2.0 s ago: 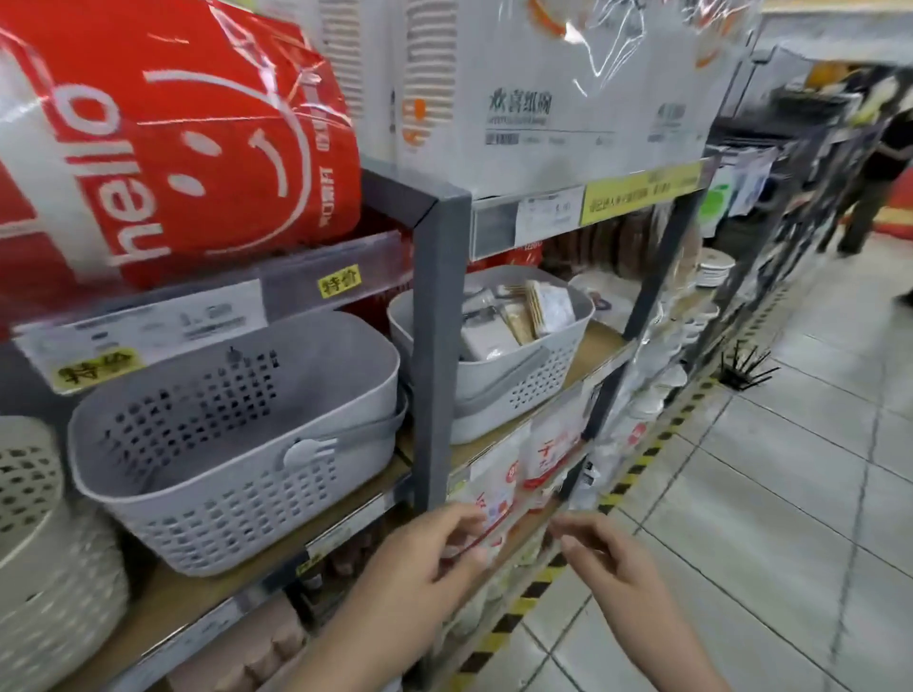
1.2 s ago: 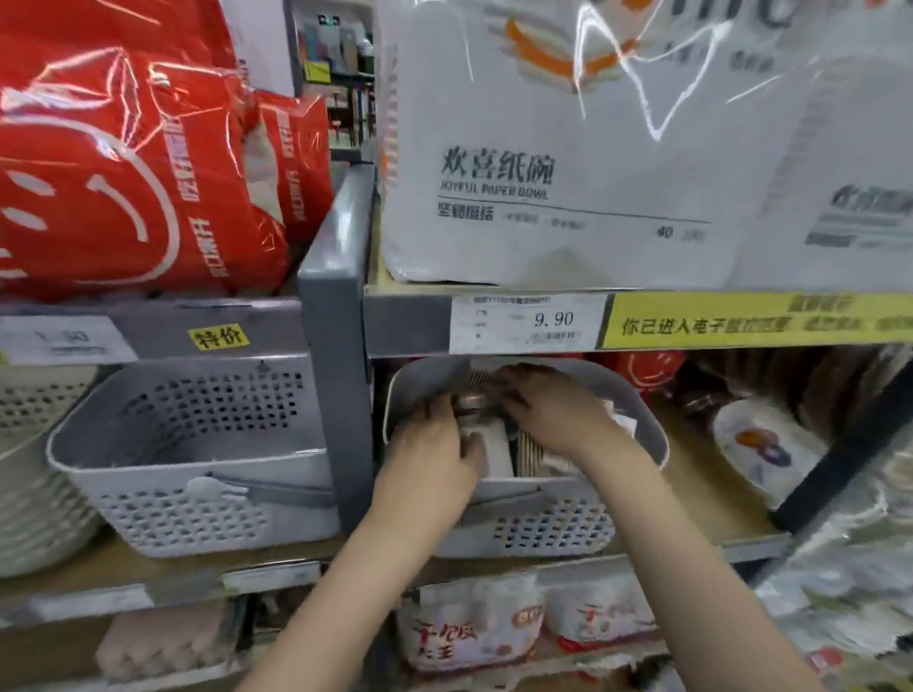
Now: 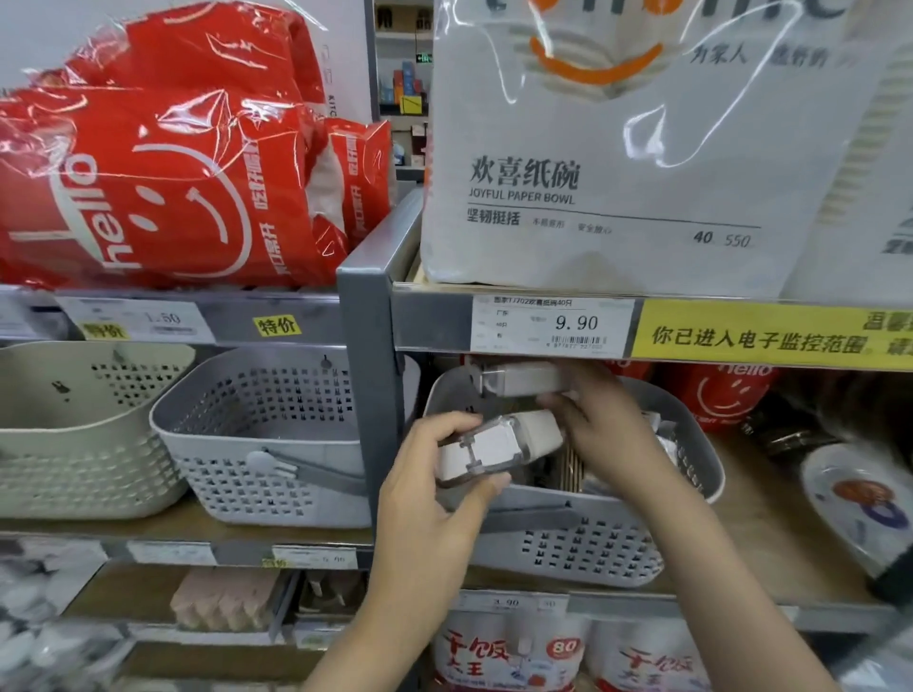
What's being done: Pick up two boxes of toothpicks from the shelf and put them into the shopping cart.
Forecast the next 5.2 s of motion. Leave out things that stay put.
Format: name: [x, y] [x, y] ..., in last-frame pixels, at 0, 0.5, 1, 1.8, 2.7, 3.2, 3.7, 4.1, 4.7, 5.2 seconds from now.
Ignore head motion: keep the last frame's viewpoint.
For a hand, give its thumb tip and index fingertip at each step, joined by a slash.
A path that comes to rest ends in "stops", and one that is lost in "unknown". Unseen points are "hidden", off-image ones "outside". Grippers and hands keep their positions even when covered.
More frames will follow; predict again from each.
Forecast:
clear toothpick box with white lid: [499, 445] [279, 579] outside hidden outside outside outside outside outside outside
clear toothpick box with white lid: [522, 378] [458, 538] outside outside outside outside outside outside outside outside
left hand: [507, 470]/[491, 421] [293, 598]/[259, 544] outside unknown
right hand: [542, 395]/[535, 362] [505, 598]/[504, 533] outside outside outside outside outside outside outside outside

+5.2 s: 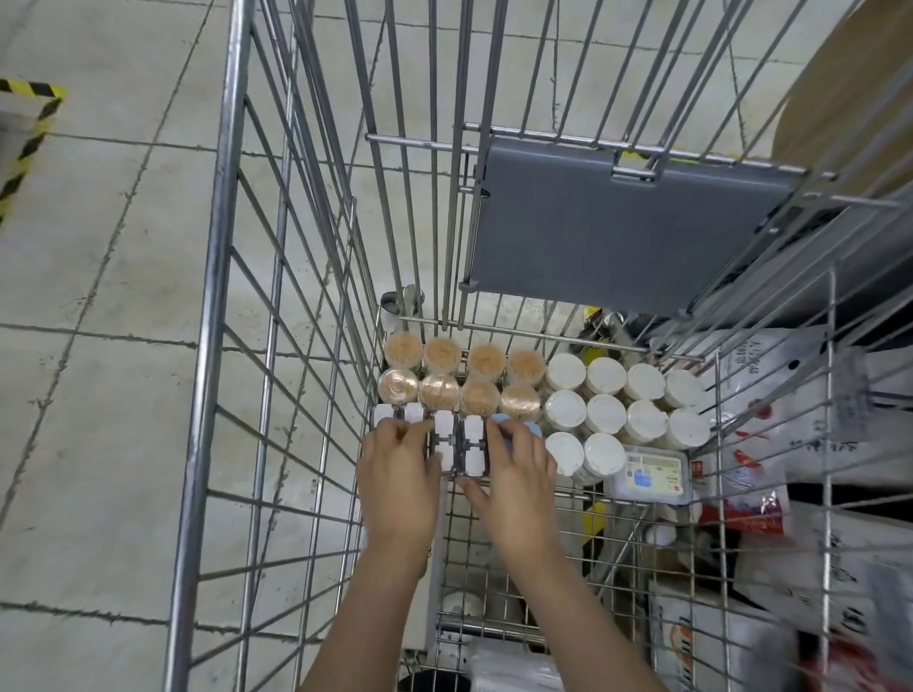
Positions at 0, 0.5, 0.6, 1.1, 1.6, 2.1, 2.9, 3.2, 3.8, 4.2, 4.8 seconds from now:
left hand: [431, 450]/[426, 418] [445, 535]/[446, 493] [454, 598]/[458, 541] unknown
right hand: [457, 469]/[485, 412] [531, 545]/[530, 503] [553, 614]/[556, 563] outside unknown

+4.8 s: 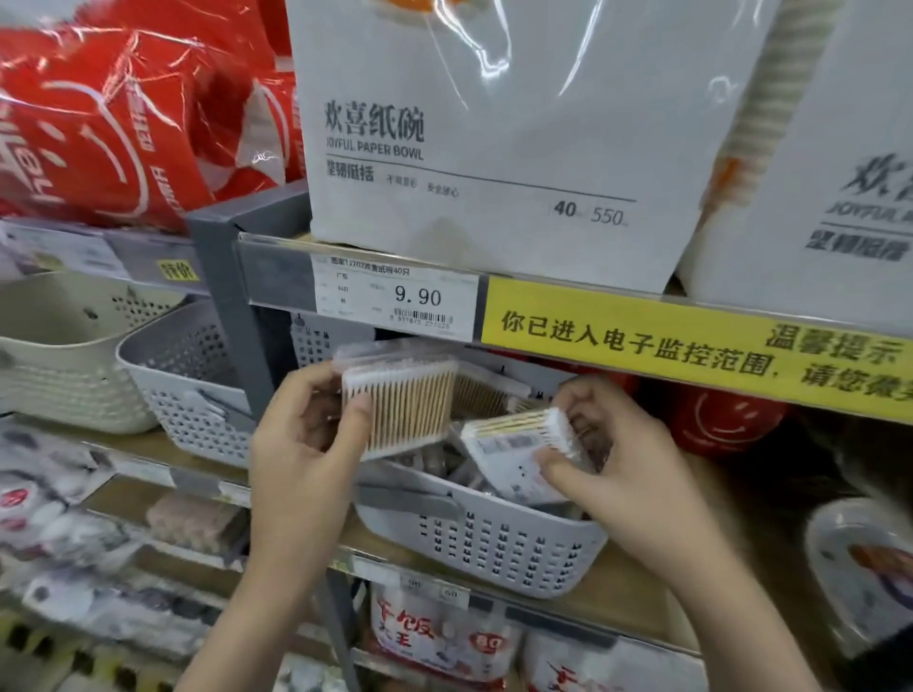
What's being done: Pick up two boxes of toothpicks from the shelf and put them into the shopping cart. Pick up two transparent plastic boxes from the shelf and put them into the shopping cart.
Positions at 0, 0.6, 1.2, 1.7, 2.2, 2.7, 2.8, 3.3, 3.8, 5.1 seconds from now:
clear bag of cotton swabs: [399, 402] [169, 536] outside outside outside outside outside outside outside outside
clear bag of cotton swabs: [525, 454] [349, 507] outside outside outside outside outside outside outside outside
left hand: [364, 391]/[366, 372] [71, 561]/[87, 523] outside unknown
right hand: [535, 453]/[548, 415] [375, 532]/[397, 498] outside outside outside outside outside outside outside outside

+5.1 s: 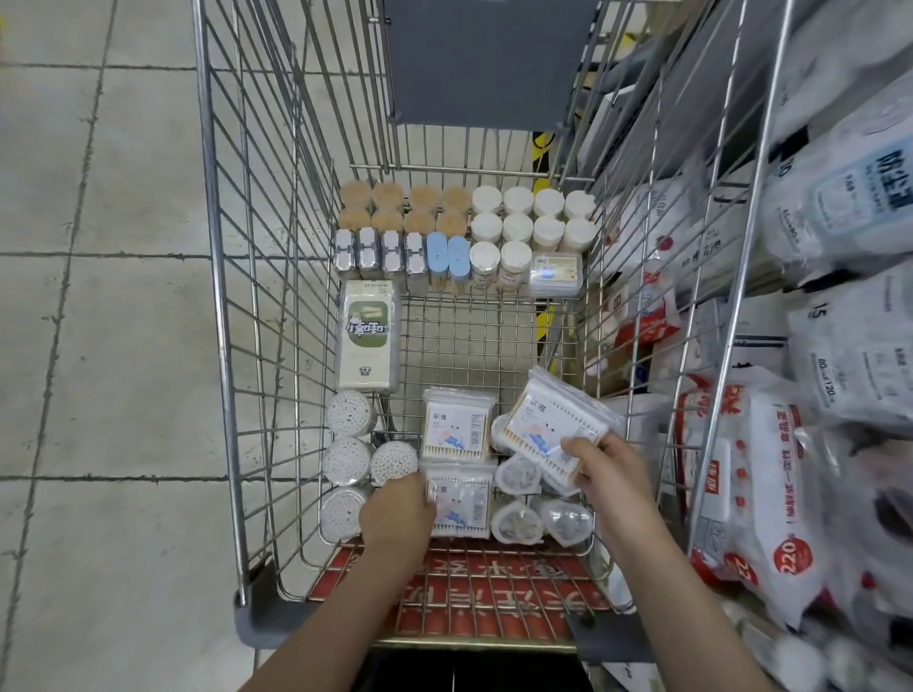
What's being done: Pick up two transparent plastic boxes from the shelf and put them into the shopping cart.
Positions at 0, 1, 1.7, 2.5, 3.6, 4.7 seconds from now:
clear bag of cotton swabs: [555, 427] [454, 420] [457, 425] stops
left hand: [428, 492]/[422, 494] [431, 492]/[398, 427] [426, 489]/[411, 422] outside/[297, 614] unknown
right hand: [557, 444]/[558, 434] [471, 420]/[472, 404] [485, 424]/[480, 381] outside unknown

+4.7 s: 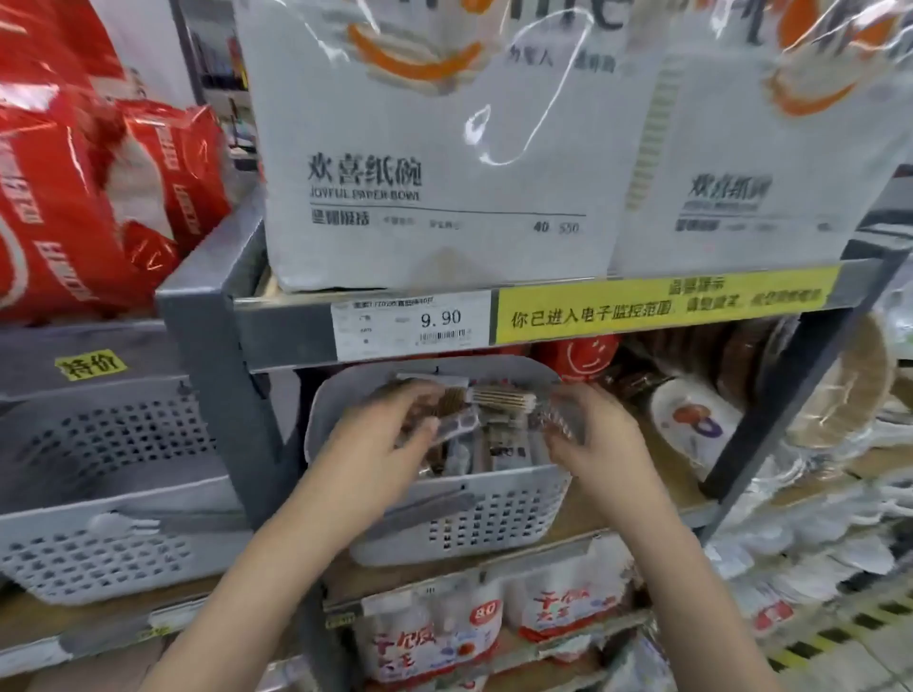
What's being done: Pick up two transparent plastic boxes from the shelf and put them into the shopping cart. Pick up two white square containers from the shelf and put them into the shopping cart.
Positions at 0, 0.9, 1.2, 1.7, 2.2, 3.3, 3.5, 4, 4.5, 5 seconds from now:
clear bag of cotton swabs: [432, 390] [416, 382] [412, 371] [338, 482] outside hidden hidden hidden hidden hidden
clear bag of cotton swabs: [504, 401] [496, 379] [507, 375] [524, 425] outside hidden hidden hidden hidden hidden
left hand: [438, 414]/[451, 384] [427, 360]/[416, 350] [403, 370]/[399, 370] [360, 518]/[357, 472] outside unknown
right hand: [546, 433]/[538, 394] [515, 388]/[508, 361] [523, 387]/[513, 354] [540, 434]/[539, 392] outside/[206, 620] unknown

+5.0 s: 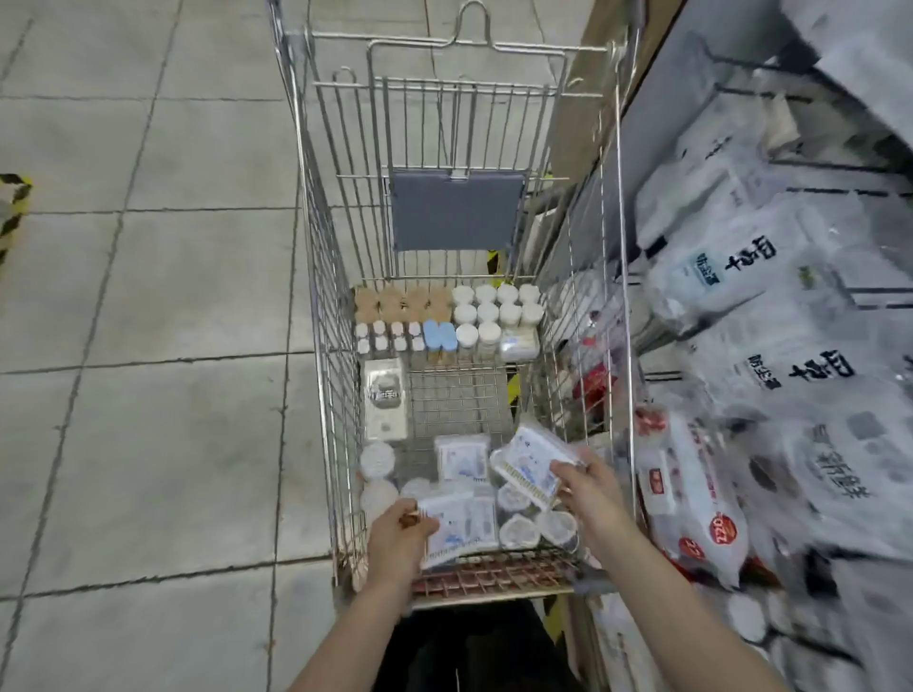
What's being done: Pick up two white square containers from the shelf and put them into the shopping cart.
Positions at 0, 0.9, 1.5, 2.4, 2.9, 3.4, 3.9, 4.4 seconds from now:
clear bag of cotton swabs: [445, 525] [469, 523] [473, 523] [486, 537] hidden hidden hidden hidden
clear bag of cotton swabs: [536, 462] [465, 462] [464, 463] [475, 471] hidden hidden hidden hidden
left hand: [435, 524]/[422, 509] [449, 512]/[448, 510] [452, 515]/[446, 509] [421, 521]/[421, 497] outside unknown
right hand: [552, 465]/[555, 454] [480, 448]/[480, 438] [480, 447]/[475, 436] [548, 566]/[544, 541] outside unknown

